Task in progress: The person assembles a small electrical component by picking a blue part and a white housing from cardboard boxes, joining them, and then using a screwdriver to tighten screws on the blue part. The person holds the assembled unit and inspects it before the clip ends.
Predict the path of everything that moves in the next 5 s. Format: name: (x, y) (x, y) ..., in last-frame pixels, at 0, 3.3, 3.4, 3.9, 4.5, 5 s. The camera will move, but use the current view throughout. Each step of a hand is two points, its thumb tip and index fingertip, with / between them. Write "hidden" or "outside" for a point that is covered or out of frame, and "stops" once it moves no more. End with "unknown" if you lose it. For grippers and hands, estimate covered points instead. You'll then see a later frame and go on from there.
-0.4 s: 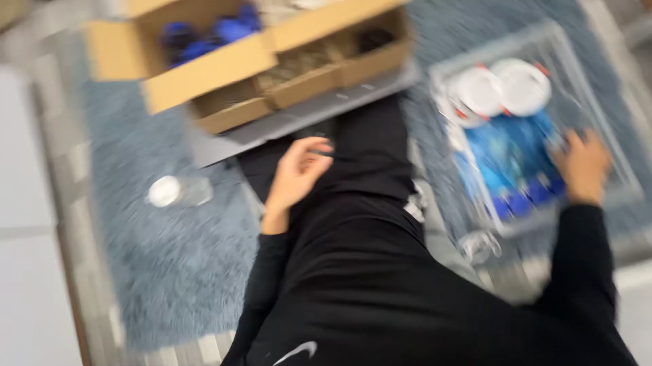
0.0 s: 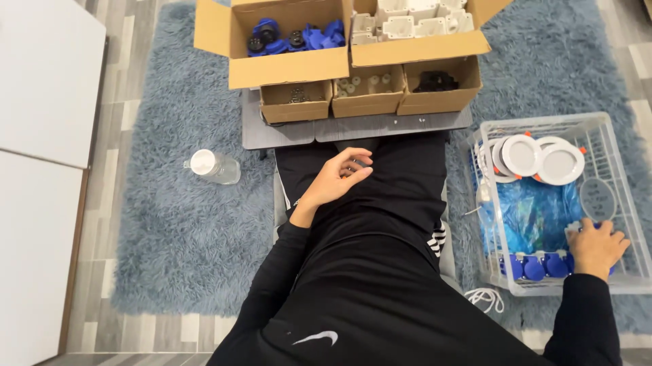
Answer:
blue socket cover with black core: hidden hidden hidden hidden (311, 11) (288, 56)

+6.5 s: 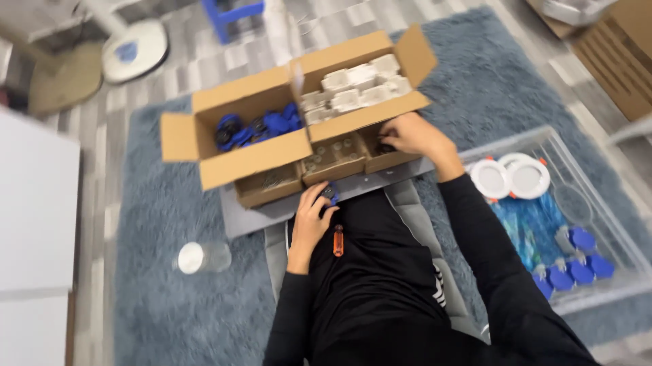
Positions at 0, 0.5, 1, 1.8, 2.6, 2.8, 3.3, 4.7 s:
blue socket cover with black core: (328, 194) (331, 188) (330, 191) (331, 192) (334, 185) (334, 185) (334, 185) (348, 190)
black rubber gasket: hidden hidden hidden (343, 202) (354, 203) (356, 201) (351, 200) (352, 186)
left hand: (337, 207)/(327, 207) (340, 202)/(333, 201) (339, 202)/(330, 201) (335, 205)/(324, 197) (344, 212)/(346, 207) (348, 211)/(351, 206) (345, 208)/(346, 205) (349, 202)/(342, 186)
right hand: (385, 142)/(383, 137) (388, 139)/(383, 135) (390, 144)/(386, 137) (351, 200)/(348, 196) (362, 203)/(363, 199) (361, 203)/(362, 197) (358, 207)/(359, 199) (359, 176)/(362, 170)

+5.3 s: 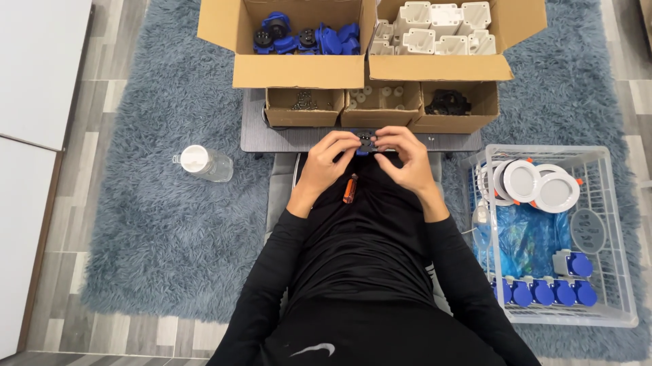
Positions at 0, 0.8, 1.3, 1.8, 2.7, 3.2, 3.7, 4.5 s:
left hand: (355, 145)/(361, 145) (353, 144)/(357, 144) (356, 146)/(358, 147) (355, 147)/(354, 149) (366, 161)/(345, 143) (365, 163)/(346, 144) (369, 167)/(352, 149) (373, 170)/(353, 132)
right hand: (373, 153)/(376, 140) (374, 141)/(372, 139) (372, 146)/(371, 144) (372, 147)/(372, 148) (372, 147)/(372, 149) (378, 145)/(375, 140) (381, 142)/(381, 136) (382, 140)/(383, 136)

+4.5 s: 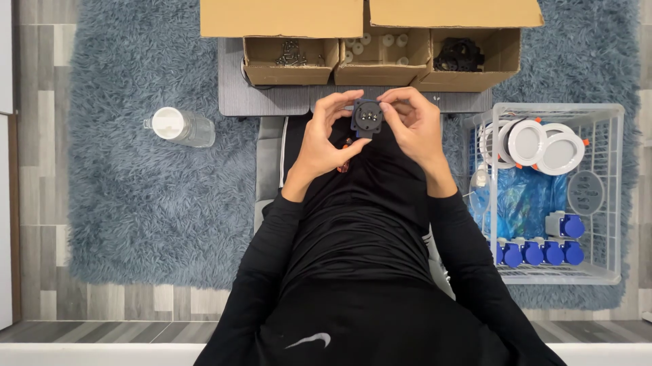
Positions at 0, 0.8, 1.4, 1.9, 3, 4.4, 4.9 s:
blue socket cover with black core: (367, 117) (347, 112) (335, 104) (361, 131) (365, 128) (335, 131) (339, 128)
black rubber gasket: (367, 117) (347, 110) (339, 104) hidden hidden hidden hidden
white plastic housing: hidden outside (452, 35) (376, 126) (367, 122) (343, 116) (347, 113)
left hand: (372, 140)/(349, 96) (354, 141)/(334, 92) (351, 128)/(328, 73) (372, 162)/(360, 105) (367, 145)/(360, 91) (361, 139)/(346, 94) (351, 133)/(334, 97)
right hand: (382, 104)/(384, 100) outside (465, 50)/(468, 50) (362, 157)/(385, 103) (356, 155)/(374, 102) (351, 60)/(364, 68) (379, 64)/(378, 50)

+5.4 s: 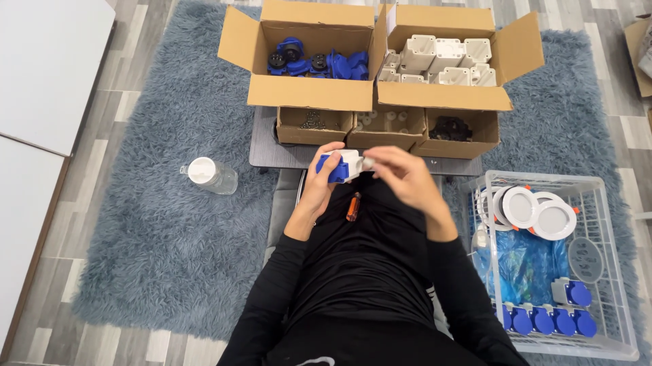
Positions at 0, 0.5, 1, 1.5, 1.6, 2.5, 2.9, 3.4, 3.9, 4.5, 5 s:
blue socket cover with black core: (332, 169) (338, 173) (351, 182) (366, 192) (367, 193) (350, 162) (352, 159) (352, 155) (353, 155) (358, 155) (362, 154)
white plastic housing: (349, 164) (349, 166) (353, 164) (366, 175) (368, 176) (351, 171) (350, 168) (350, 165) (350, 166) (353, 165) (358, 165)
orange-handled screwdriver: (354, 207) (354, 207) (354, 207) (353, 209) (353, 209) (353, 211) (363, 210) (428, 152) (362, 112) (372, 108) (423, 107)
left hand: (338, 152)/(342, 144) (349, 161)/(346, 146) (372, 178)/(357, 151) (387, 194)/(373, 162) (388, 196)/(375, 164) (368, 183)/(352, 150) (366, 176)/(352, 147) (367, 170)/(350, 144) (360, 172)/(350, 141) (366, 171)/(351, 141) (317, 128)/(317, 104)
right hand: (376, 167)/(367, 153) (367, 178)/(365, 168) (372, 175)/(374, 167) (385, 162)/(374, 175) (386, 162)/(370, 174) (362, 217)/(350, 209) (367, 216)/(356, 204) (412, 158)/(447, 124) (350, 117)/(366, 104) (369, 110)/(383, 97) (432, 103)/(451, 93)

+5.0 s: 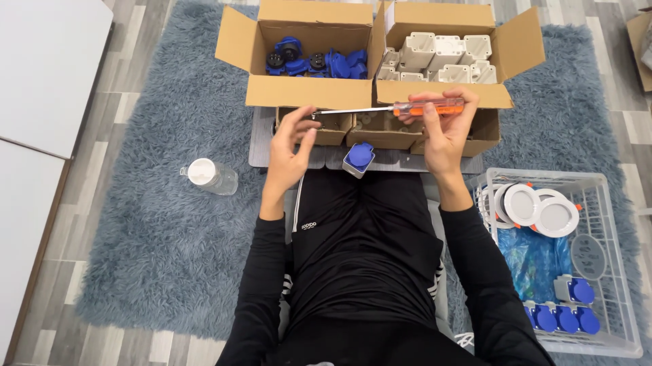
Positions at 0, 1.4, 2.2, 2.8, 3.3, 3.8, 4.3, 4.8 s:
orange-handled screwdriver: (420, 108) (440, 115) (428, 96) (409, 101) (400, 99) (395, 103) (394, 102) (399, 100)
small metal screw: (317, 113) (321, 132) (373, 150) stops
left hand: (313, 130)/(312, 105) (319, 134)/(323, 127) (364, 180)/(366, 149) stops
right hand: (430, 103)/(448, 93) (446, 116)/(472, 96) (426, 103)/(445, 63) (406, 108)/(413, 66) (386, 111)/(397, 65) (395, 120)/(390, 68) (388, 114)/(387, 64) (378, 110)/(390, 67)

